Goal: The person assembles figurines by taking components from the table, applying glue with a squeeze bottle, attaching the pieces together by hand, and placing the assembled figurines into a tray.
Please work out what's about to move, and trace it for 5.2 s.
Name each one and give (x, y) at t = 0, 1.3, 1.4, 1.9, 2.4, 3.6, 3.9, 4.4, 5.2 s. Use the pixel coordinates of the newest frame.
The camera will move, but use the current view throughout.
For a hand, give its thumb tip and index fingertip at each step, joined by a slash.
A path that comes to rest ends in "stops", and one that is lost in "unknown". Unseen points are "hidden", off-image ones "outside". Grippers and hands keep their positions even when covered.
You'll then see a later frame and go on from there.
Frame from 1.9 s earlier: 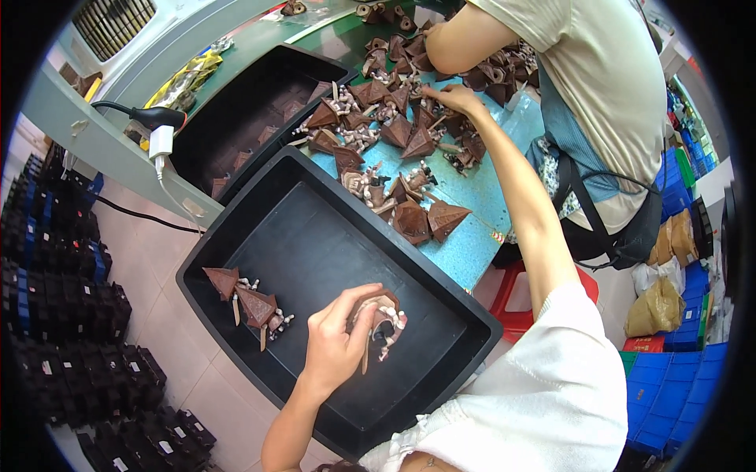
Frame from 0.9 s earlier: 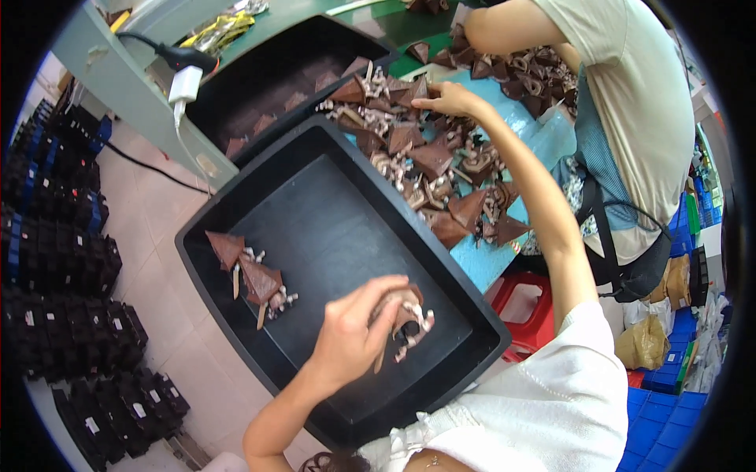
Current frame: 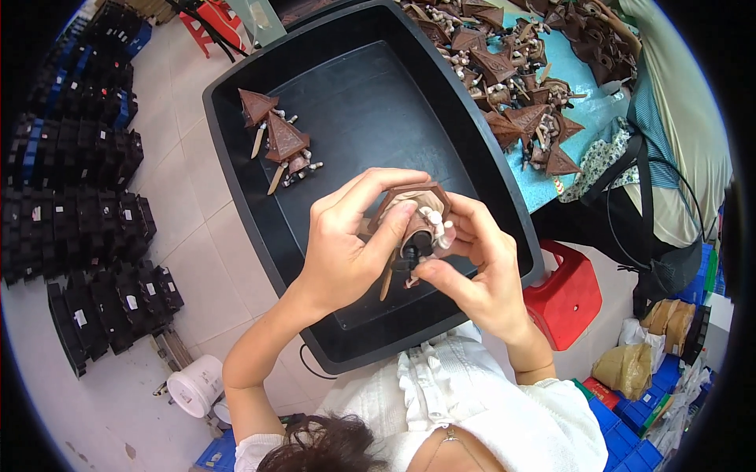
brown pyramid-headed figurine: (413, 228) (383, 166) (388, 161) (397, 149) (375, 152) (301, 164) (305, 161) (312, 154) (312, 154)
brown pyramid-headed figurine: hidden hidden hidden hidden hidden (500, 102) (500, 102) (509, 87) (402, 112)
brown pyramid-headed figurine: hidden hidden hidden hidden hidden hidden (536, 135) (538, 142) (502, 143)
left hand: (407, 205)/(417, 176) (339, 132)/(388, 129) (333, 130)/(389, 128) (351, 126)/(395, 113) (345, 118)/(385, 122) (313, 153)/(269, 154) (434, 111)/(411, 84) (509, 99)/(488, 84) (373, 77)/(401, 97)
right hand: (413, 269)/(438, 192) (402, 218)/(403, 182) (403, 222)/(410, 175) (419, 185)/(406, 176) (390, 206)/(401, 163) (483, 104)/(513, 95) (534, 53)/(538, 53) (527, 134)/(533, 132) (400, 183)/(440, 142)

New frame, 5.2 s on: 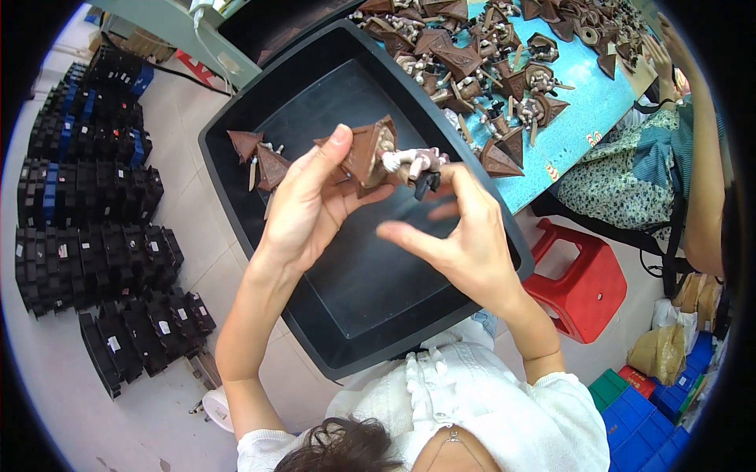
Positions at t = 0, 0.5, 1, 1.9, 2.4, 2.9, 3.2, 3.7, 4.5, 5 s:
brown pyramid-headed figurine: (376, 157) (393, 183) (383, 207) (327, 259) (347, 269) (381, 284) stops
brown pyramid-headed figurine: hidden hidden hidden hidden hidden (518, 141) (504, 117) (492, 179) (475, 239) (453, 279)
brown pyramid-headed figurine: (502, 151) (502, 151) (502, 151) (502, 151) (502, 151) (529, 150) (552, 134) stops
left hand: (335, 128)/(376, 136) (335, 158)/(383, 146) (333, 156)/(391, 143) (348, 259)/(319, 232) (477, 197)/(470, 152) (516, 130)/(497, 119) (451, 76)/(471, 86) (426, 110)/(480, 137) (399, 159)/(468, 175) (396, 196)/(437, 207)
right hand: (384, 233)/(427, 177) (411, 192)/(423, 213) (403, 250)/(416, 223) (551, 178)/(559, 174) (521, 136)/(521, 133) (529, 158)/(532, 140) (535, 161)/(535, 143) (497, 211)/(484, 199) (441, 263)/(459, 230) (419, 300)/(473, 279)

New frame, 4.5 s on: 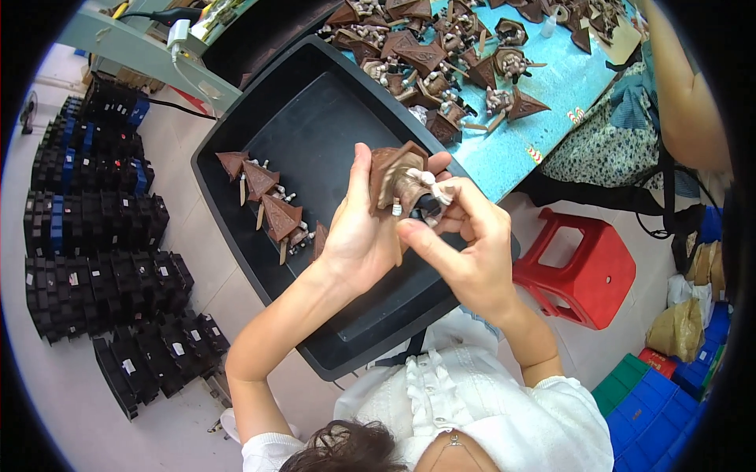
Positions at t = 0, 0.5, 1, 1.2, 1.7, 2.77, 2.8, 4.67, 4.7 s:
brown pyramid-headed figurine: (321, 240) (321, 240) (321, 240) (301, 237) (311, 231) (317, 257) stops
brown pyramid-headed figurine: (408, 186) (384, 225) (385, 276) (368, 293) (376, 287) (343, 306) stops
brown pyramid-headed figurine: (516, 105) (516, 105) (516, 105) (516, 105) (516, 105) (525, 98) (523, 96) (284, 124) (273, 127)
left hand: (353, 141)/(421, 147) (354, 176)/(393, 179) (345, 274)/(351, 259) (336, 261)/(349, 230) (320, 263)/(346, 221) (404, 189)/(414, 130) (421, 175)/(431, 108) (271, 101)/(296, 119) (257, 96)/(279, 115)
right hand: (402, 232)/(417, 198) (386, 271)/(428, 237) (400, 275)/(404, 249) (380, 294)/(386, 282) (398, 295)/(395, 277) (515, 115)/(534, 90) (514, 113)/(536, 84) (400, 201)/(416, 156) (414, 189)/(429, 146)

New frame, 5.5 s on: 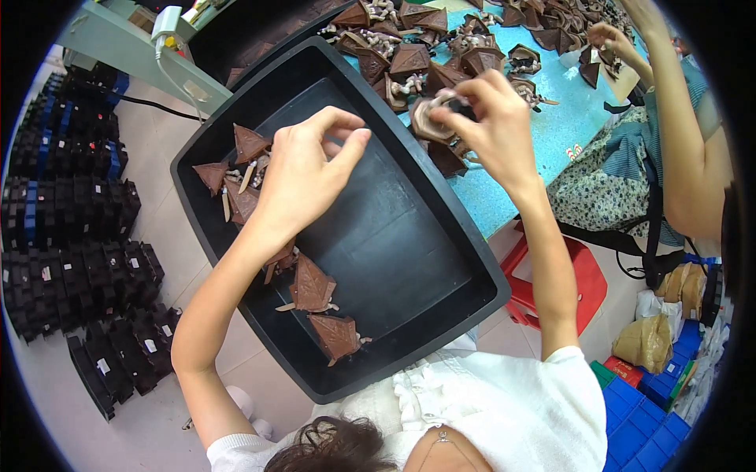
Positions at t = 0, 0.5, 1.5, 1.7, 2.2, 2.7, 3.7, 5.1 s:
brown pyramid-headed figurine: (439, 116) (415, 148) (295, 172) (292, 172) stops
brown pyramid-headed figurine: (449, 158) (449, 158) (449, 158) (449, 158) (466, 158) (407, 191) (325, 218) (306, 216)
brown pyramid-headed figurine: hidden hidden (436, 119) (436, 119) (436, 119) (436, 119) (436, 119) (429, 195)
left hand: (364, 135)/(354, 127) (361, 96)/(429, 115) (278, 131)/(268, 146) (280, 140)/(257, 150) (451, 182)/(437, 135) (348, 137)/(422, 146) (324, 183)/(320, 194) (373, 153)/(438, 161)
right hand: (439, 111)/(459, 94) (421, 171)/(444, 171) (484, 166)/(497, 156) (461, 150)/(486, 127) (486, 170)/(504, 141) (431, 210)/(408, 233) (399, 266)/(416, 239) (437, 220)/(459, 203)

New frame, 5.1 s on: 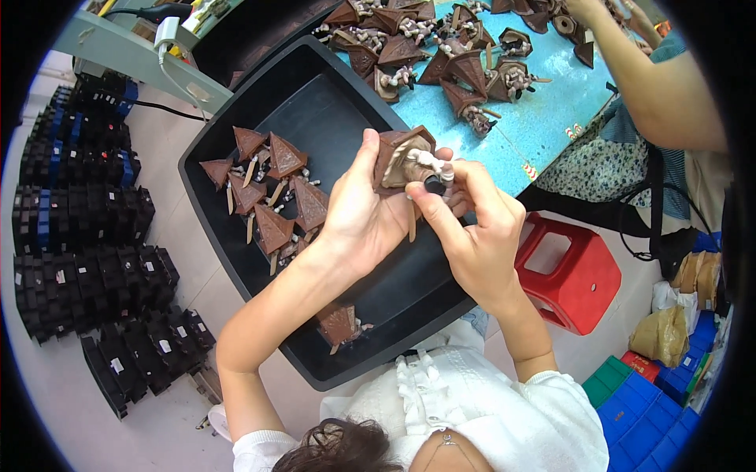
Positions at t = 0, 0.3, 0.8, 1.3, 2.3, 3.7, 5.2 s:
brown pyramid-headed figurine: (410, 165) (392, 180) (353, 193) (365, 195) (343, 214) (303, 279) (321, 271)
white glue squeeze bottle: hidden hidden hidden hidden hidden (451, 276) (510, 206)
left hand: (358, 133)/(421, 136) (355, 127)/(418, 147) (332, 134)/(360, 149) (321, 140)/(377, 146) (340, 174)/(371, 185) (287, 256)/(349, 236) (313, 233)/(345, 228)
right hand: (418, 187)/(440, 170) (387, 211)/(420, 197) (361, 238)/(387, 218) (386, 232)/(396, 213) (374, 243)/(360, 200) (415, 312)/(439, 250) (512, 197)/(501, 191)

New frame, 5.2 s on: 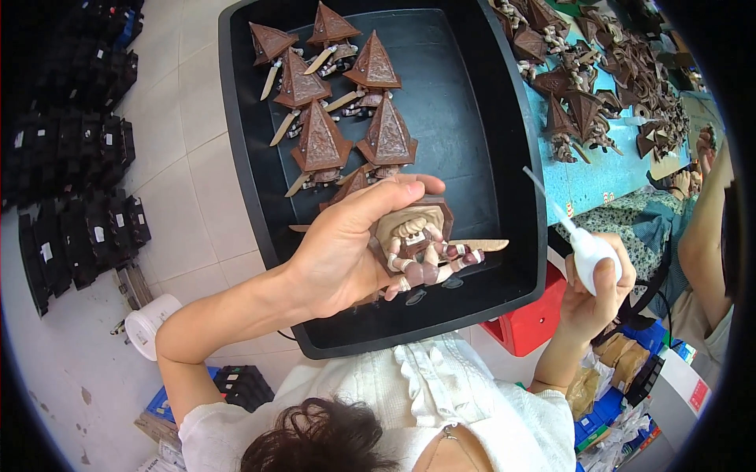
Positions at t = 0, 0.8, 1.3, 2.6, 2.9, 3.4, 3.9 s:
brown pyramid-headed figurine: (416, 240) (410, 215) (424, 200) (450, 213) (469, 239) (472, 256) (472, 268)
white glue squeeze bottle: (593, 257) (536, 3) outside hidden hidden hidden hidden
left hand: (414, 183)/(442, 193) (403, 168)/(431, 154) (416, 154)/(438, 146) (444, 157)/(471, 153) (458, 178)/(483, 182) (469, 202)/(487, 192) (476, 212)/(496, 198)
right hand: (607, 257)/(584, 236) outside outside (463, 300)/(535, 141) (461, 307)/(527, 160) (473, 312)/(520, 199) (497, 248)/(506, 210)

